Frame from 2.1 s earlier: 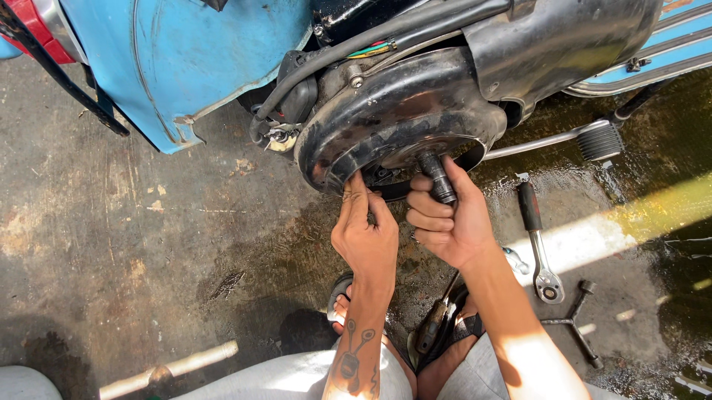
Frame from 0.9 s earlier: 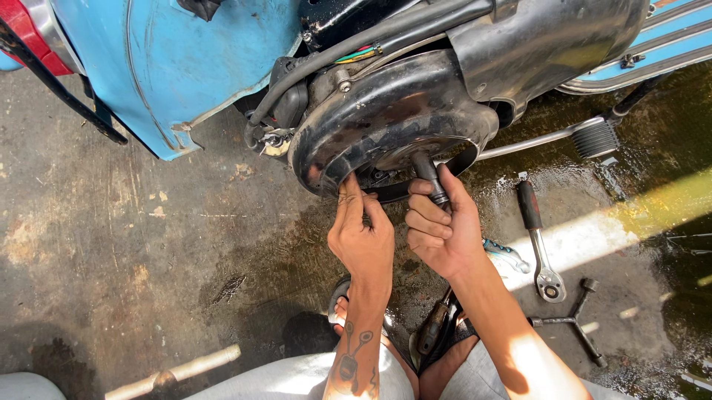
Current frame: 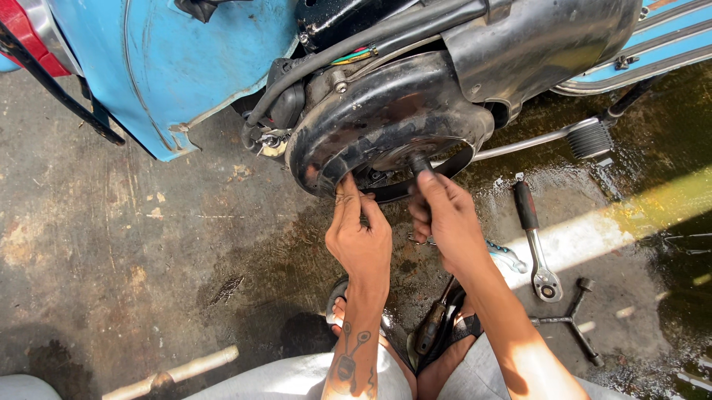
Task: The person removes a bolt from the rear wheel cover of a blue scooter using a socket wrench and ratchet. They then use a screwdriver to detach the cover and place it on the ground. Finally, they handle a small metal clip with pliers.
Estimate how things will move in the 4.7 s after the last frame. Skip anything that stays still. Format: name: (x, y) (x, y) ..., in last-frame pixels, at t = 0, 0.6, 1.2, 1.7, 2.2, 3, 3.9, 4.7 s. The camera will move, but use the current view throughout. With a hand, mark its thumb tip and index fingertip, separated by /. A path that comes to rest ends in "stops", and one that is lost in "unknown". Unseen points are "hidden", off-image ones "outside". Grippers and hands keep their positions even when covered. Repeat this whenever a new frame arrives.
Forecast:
black deep socket: (421, 168) (443, 193) (492, 211) (498, 211) (511, 240) (549, 271) (503, 247) (494, 252)
small metal nut: hidden hidden hidden (423, 163) (463, 237) (488, 254) (460, 236) (473, 250)
left hand: (355, 194)/(343, 169) (370, 207)/(366, 183) (419, 159)/(420, 176) (419, 157)/(422, 178) (457, 246)/(454, 238) (481, 261)/(479, 252) (459, 241)/(454, 236) (463, 252)/(461, 247)
right hand: (424, 171)/(408, 193) (430, 210)/(415, 217) (467, 224)/(460, 232) (473, 224)/(468, 229) (475, 240)/(471, 227) (505, 258)/(496, 243) (472, 239)/(470, 227) (476, 255)/(482, 273)

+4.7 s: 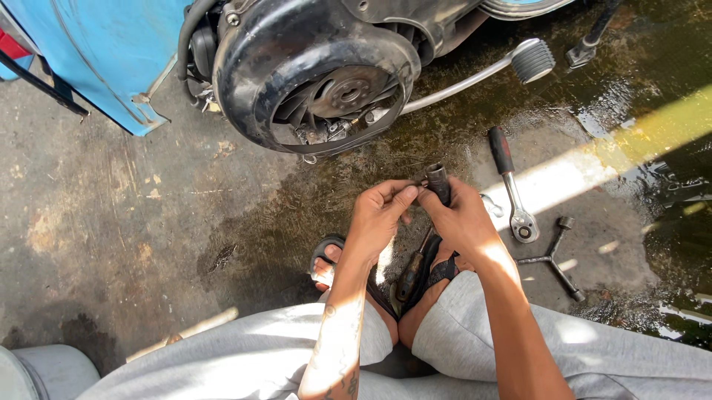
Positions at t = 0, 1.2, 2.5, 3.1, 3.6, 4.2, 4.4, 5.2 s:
black deep socket: (438, 183) (512, 172) (492, 269) (492, 301) (492, 287) (484, 288) stops
blue and black screwdriver: (467, 195) (467, 195) (467, 195) (467, 195) (467, 195) (467, 195) (469, 203) (399, 237)
dark-handled screwdriver: (415, 261) (415, 261) (415, 261) (417, 250) (421, 260) (415, 253) (441, 287) (441, 287)
left hand: (414, 189)/(416, 187) (483, 166)/(485, 169) (476, 261)/(474, 263) (420, 262)/(403, 250) (427, 277)/(415, 274) (438, 273)/(430, 282) (450, 280)/(438, 281) (343, 221)/(359, 208)
right hand: (421, 188)/(428, 204) (506, 190)/(527, 199) (476, 268)/(484, 263) (442, 265)/(455, 271) (440, 255)/(452, 271) (468, 219)/(485, 192) (479, 213)/(490, 211) (411, 255)/(425, 235)

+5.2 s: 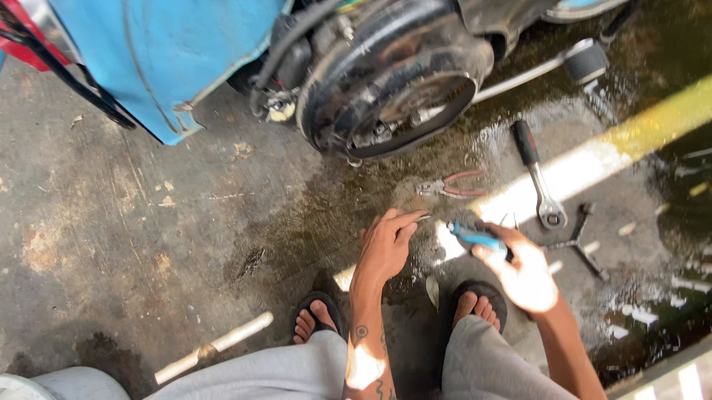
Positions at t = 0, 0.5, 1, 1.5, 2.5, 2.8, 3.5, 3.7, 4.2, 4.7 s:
blue and black screwdriver: (465, 233) (465, 232) (545, 220) (460, 196) (430, 163) (428, 166) (435, 167) (452, 176) (466, 150) (449, 134)
left hand: (413, 222)/(424, 208) (422, 232)/(437, 223) (539, 219)/(538, 210) (448, 180)/(442, 195) (402, 155)/(425, 150) (395, 151)/(424, 145) (414, 161)/(438, 139) (422, 157)/(455, 133) (453, 146)/(465, 125) (505, 118)/(477, 113)
right hand: (475, 250)/(484, 229) (479, 245)/(480, 222) (546, 217)/(548, 244) (454, 212)/(440, 223) (443, 169)/(423, 169) (438, 169)/(420, 167) (449, 157)/(421, 169) (478, 133)/(429, 174) (550, 275)/(565, 287) (553, 260)/(581, 257)

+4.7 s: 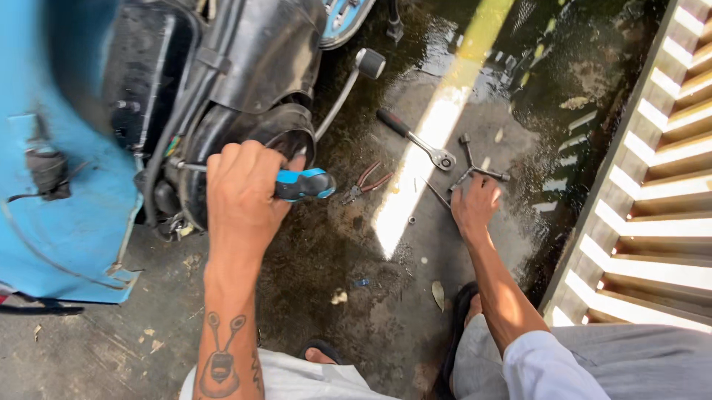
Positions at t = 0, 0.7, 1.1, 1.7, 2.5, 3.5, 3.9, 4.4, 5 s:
blue and black screwdriver: (289, 183) (299, 183) (293, 195) (292, 199) (291, 211) (292, 209) (291, 210) (284, 226) (257, 198)
red-handled pliers: (363, 186) (363, 186) (371, 214) (380, 238) (358, 240) (333, 256) (394, 215) (376, 275) (376, 275)
left hand: (302, 162)/(279, 174) (287, 198)/(276, 177) (280, 192)/(274, 189) (273, 205)/(268, 196) (270, 209)/(267, 206) (274, 208)/(273, 200) (274, 209)/(272, 200) (263, 198)/(260, 213) (215, 178)/(248, 175)
right hand: (459, 192)/(474, 178) (380, 206)/(382, 180) (356, 236)/(351, 232) (365, 260)/(365, 242) (348, 256)/(344, 259) (344, 247)/(342, 258) (387, 219)/(386, 230) (318, 189)/(312, 233) (270, 188)/(290, 224)

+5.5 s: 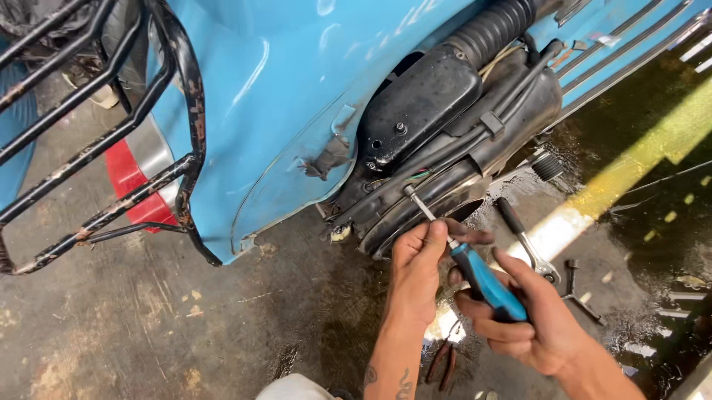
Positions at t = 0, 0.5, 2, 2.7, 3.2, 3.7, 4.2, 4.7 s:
left hand: (446, 219)/(468, 234) (435, 213)/(460, 225) (444, 217)/(449, 218) (447, 216)/(455, 214) (436, 211)/(443, 210) (433, 204)/(442, 203) stops
right hand: (497, 251)/(464, 284) (498, 264)/(447, 276) (512, 253)/(460, 277) (468, 280)/(486, 252) (498, 276)/(461, 275) (507, 260)/(476, 290) (500, 267)/(461, 284) (500, 270)/(476, 274)

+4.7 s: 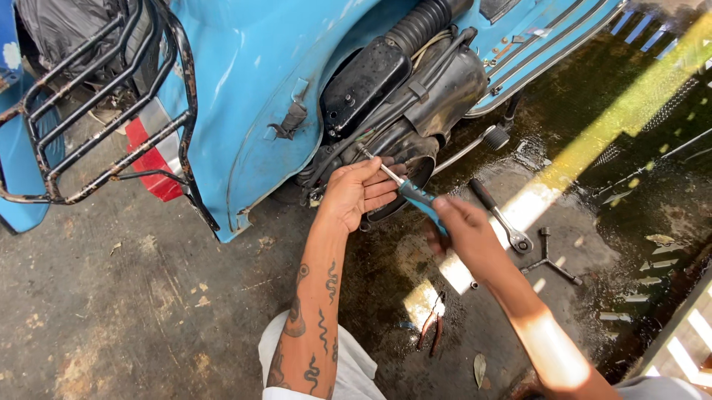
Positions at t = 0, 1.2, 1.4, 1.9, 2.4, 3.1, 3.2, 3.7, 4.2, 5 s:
blue and black screwdriver: (415, 196) (412, 194) (412, 200) (414, 191) (416, 193) (417, 194) (412, 192) (416, 190) (414, 198) (370, 222)
left hand: (382, 157)/(392, 160) (379, 155)/(392, 156) (391, 165)/(398, 167) (384, 161)/(396, 156) (389, 164)/(398, 161) (399, 166)/(409, 166) (398, 166)/(408, 164) (392, 163)/(404, 163) (394, 163)/(407, 165) (368, 174)/(384, 181)
right hand: (435, 199)/(421, 209) (432, 203)/(423, 208) (408, 221)/(420, 200) (427, 204)/(431, 198) (454, 186)/(434, 194) (423, 221)/(439, 196) (433, 200)/(432, 201) (459, 196)/(436, 191) (429, 212)/(431, 193) (370, 161)/(376, 151)

